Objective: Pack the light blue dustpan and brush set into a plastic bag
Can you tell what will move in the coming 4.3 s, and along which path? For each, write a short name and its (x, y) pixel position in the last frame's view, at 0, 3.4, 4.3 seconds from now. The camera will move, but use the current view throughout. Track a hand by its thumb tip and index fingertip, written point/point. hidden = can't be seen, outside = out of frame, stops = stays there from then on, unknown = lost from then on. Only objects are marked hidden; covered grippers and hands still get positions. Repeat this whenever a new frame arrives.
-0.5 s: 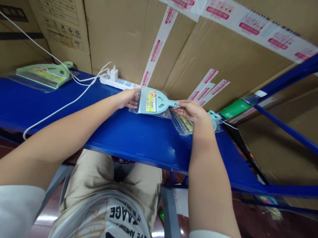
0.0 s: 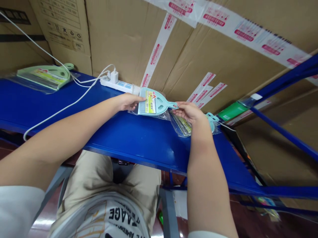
light blue dustpan and brush set in clear plastic bag: (154, 103) (55, 78) (55, 78)
left hand: (146, 100)/(144, 101) (95, 70)/(95, 73) (148, 114)/(149, 116)
right hand: (171, 107)/(173, 103) (176, 103)/(179, 103) (176, 112)/(175, 114)

